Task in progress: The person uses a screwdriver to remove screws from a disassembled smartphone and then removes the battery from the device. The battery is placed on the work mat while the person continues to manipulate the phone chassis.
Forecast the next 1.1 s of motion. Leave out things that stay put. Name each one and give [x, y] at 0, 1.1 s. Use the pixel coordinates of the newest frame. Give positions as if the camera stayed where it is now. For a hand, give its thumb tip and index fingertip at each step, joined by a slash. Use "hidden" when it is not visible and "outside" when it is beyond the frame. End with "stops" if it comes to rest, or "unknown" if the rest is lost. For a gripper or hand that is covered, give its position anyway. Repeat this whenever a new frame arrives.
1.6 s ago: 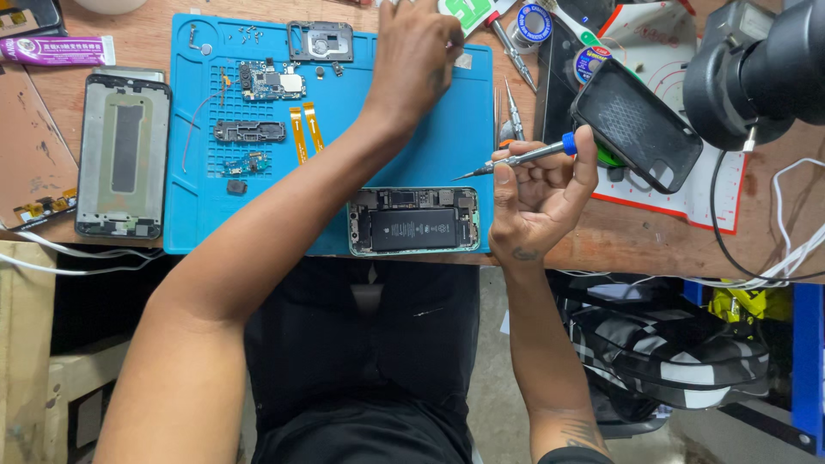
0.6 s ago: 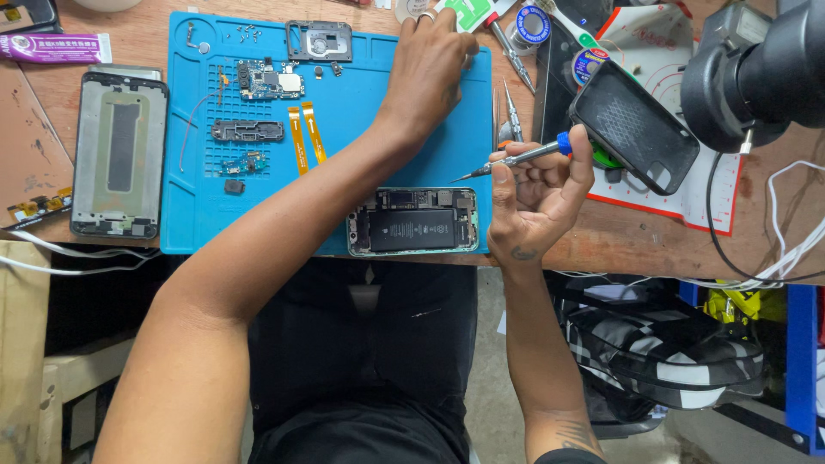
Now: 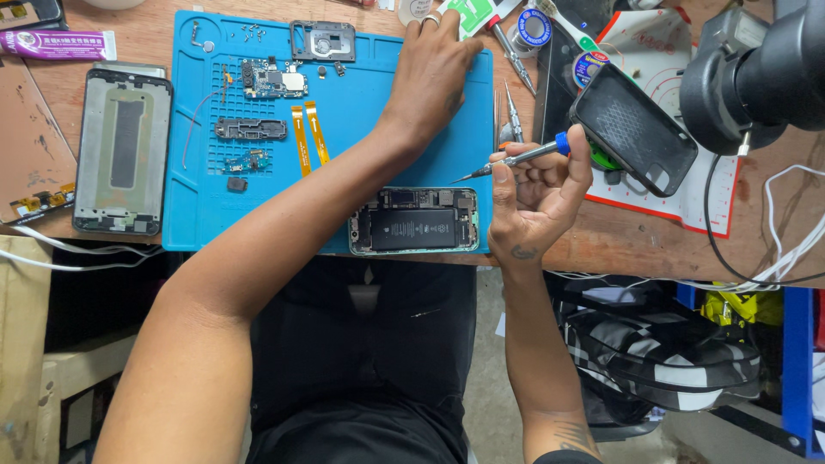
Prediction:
left hand: [456, 64]/[470, 56] [448, 86]/[458, 74]

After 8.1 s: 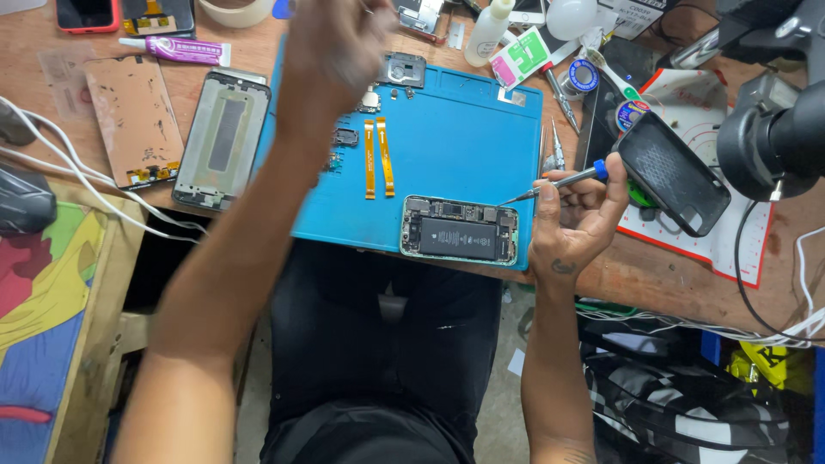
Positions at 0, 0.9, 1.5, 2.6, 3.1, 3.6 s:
precision screwdriver with blue cap: [561, 182] hidden hidden [572, 272] [570, 271] [563, 270]
right hand: [546, 185]/[614, 161] [703, 363]/[764, 354] [595, 365]/[622, 337] [562, 241]/[562, 234] [558, 239]/[559, 233] [552, 237]/[558, 233]

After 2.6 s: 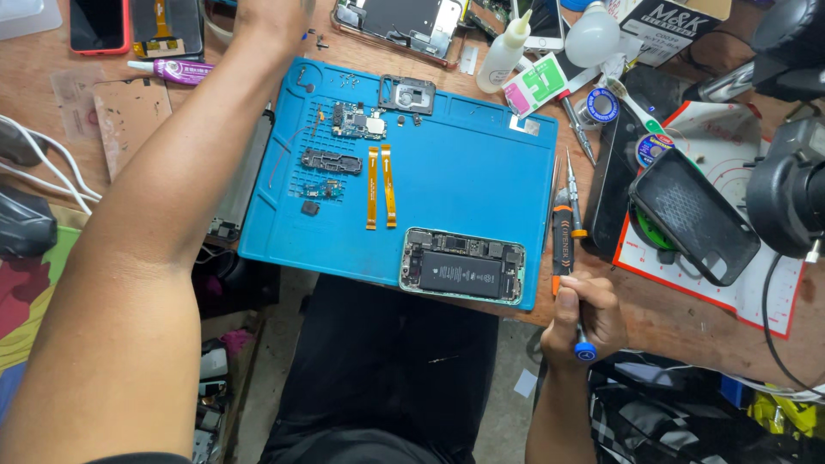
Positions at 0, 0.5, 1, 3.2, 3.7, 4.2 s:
precision screwdriver with blue cap: [579, 322] [577, 320] [570, 319] [556, 315] stops
right hand: [569, 288]/[570, 281] [565, 286]/[566, 280] [559, 284]/[566, 278] [542, 274]/[549, 271] stops

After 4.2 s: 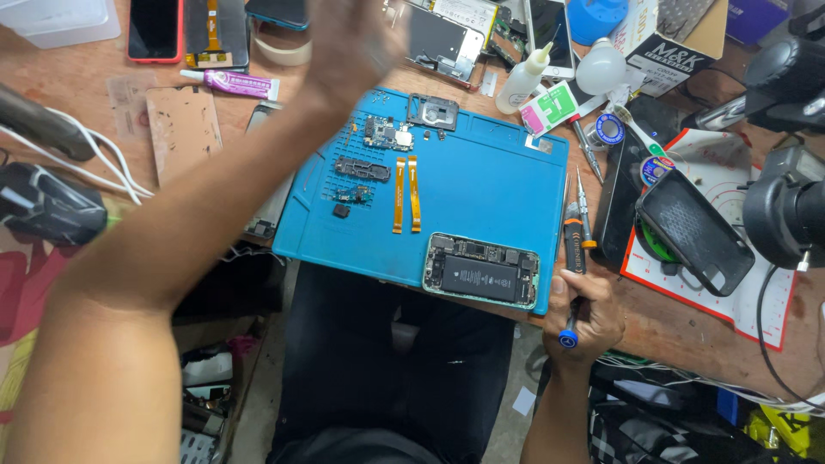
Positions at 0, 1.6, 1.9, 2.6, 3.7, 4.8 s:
precision screwdriver with blue cap: [572, 313] [572, 316] [572, 315] [592, 315] [603, 287] [590, 291]
right hand: [561, 277]/[568, 274] [558, 279]/[565, 276] [559, 279]/[567, 276] [583, 305]/[600, 274] [596, 285]/[607, 274] [581, 290]/[589, 284]

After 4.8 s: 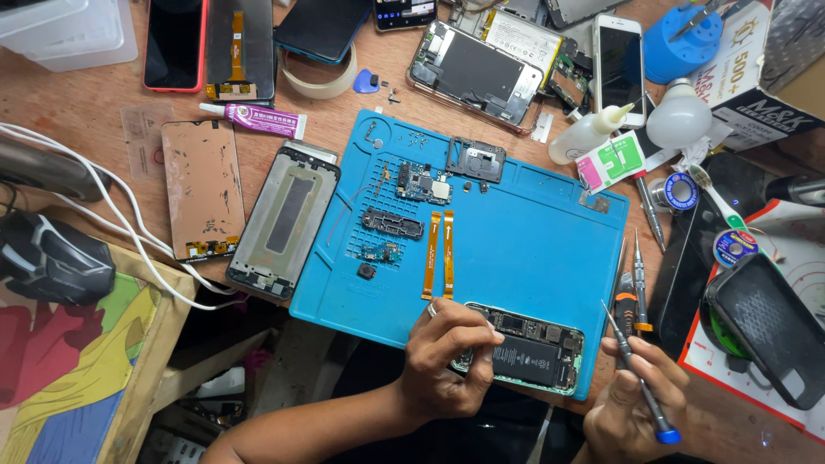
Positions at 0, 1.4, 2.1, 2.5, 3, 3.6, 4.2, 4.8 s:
precision screwdriver with blue cap: [638, 375] [638, 385] [640, 349] [648, 338] [659, 342] [642, 371] [658, 365] [614, 348]
left hand: [486, 343]/[493, 338] [476, 339]/[483, 336] [483, 344]/[490, 339] [507, 346]/[516, 342] [496, 335]/[504, 333] [496, 322]/[505, 319] stops
right hand: [628, 375]/[637, 364] [632, 390]/[639, 351] [626, 341]/[709, 340] [644, 336]/[740, 337] [644, 340]/[741, 339] [618, 359]/[705, 374] [628, 352]/[716, 364] [588, 343]/[666, 349]

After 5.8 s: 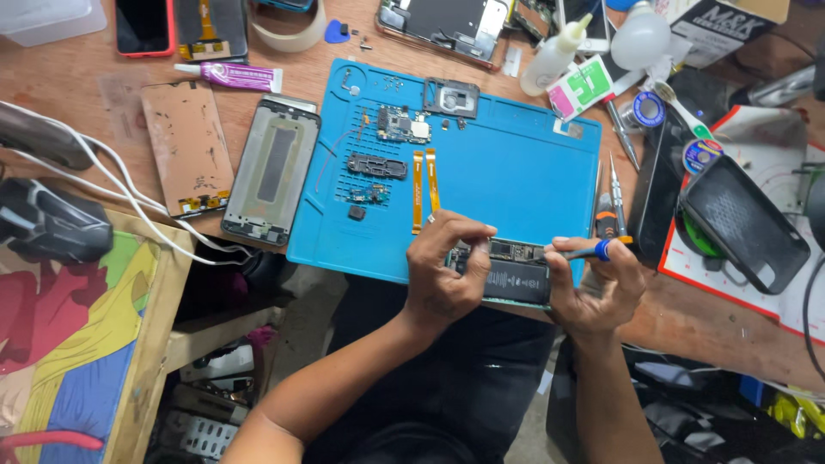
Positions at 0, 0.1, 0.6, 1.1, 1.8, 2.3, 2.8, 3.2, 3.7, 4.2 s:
precision screwdriver with blue cap: [577, 254] [570, 257] [571, 262] [571, 254] [573, 265] [578, 258] [567, 257] [576, 249] [588, 252] [610, 256]
left hand: [480, 239]/[486, 233] [481, 241]/[486, 233] [482, 241]/[487, 237] [480, 241]/[486, 235] [477, 242]/[486, 235] [479, 239]/[486, 232] [496, 242]/[504, 234] [529, 243]/[546, 225] [523, 252]/[536, 242] [533, 265]/[535, 257]
right hand: [552, 253]/[616, 241] [543, 259]/[609, 246] [542, 264]/[605, 249] [549, 263]/[608, 238] [546, 266]/[573, 265] [555, 266]/[618, 250] [550, 265]/[608, 249] [555, 259]/[620, 237] [569, 259]/[643, 239] [588, 264]/[678, 249]

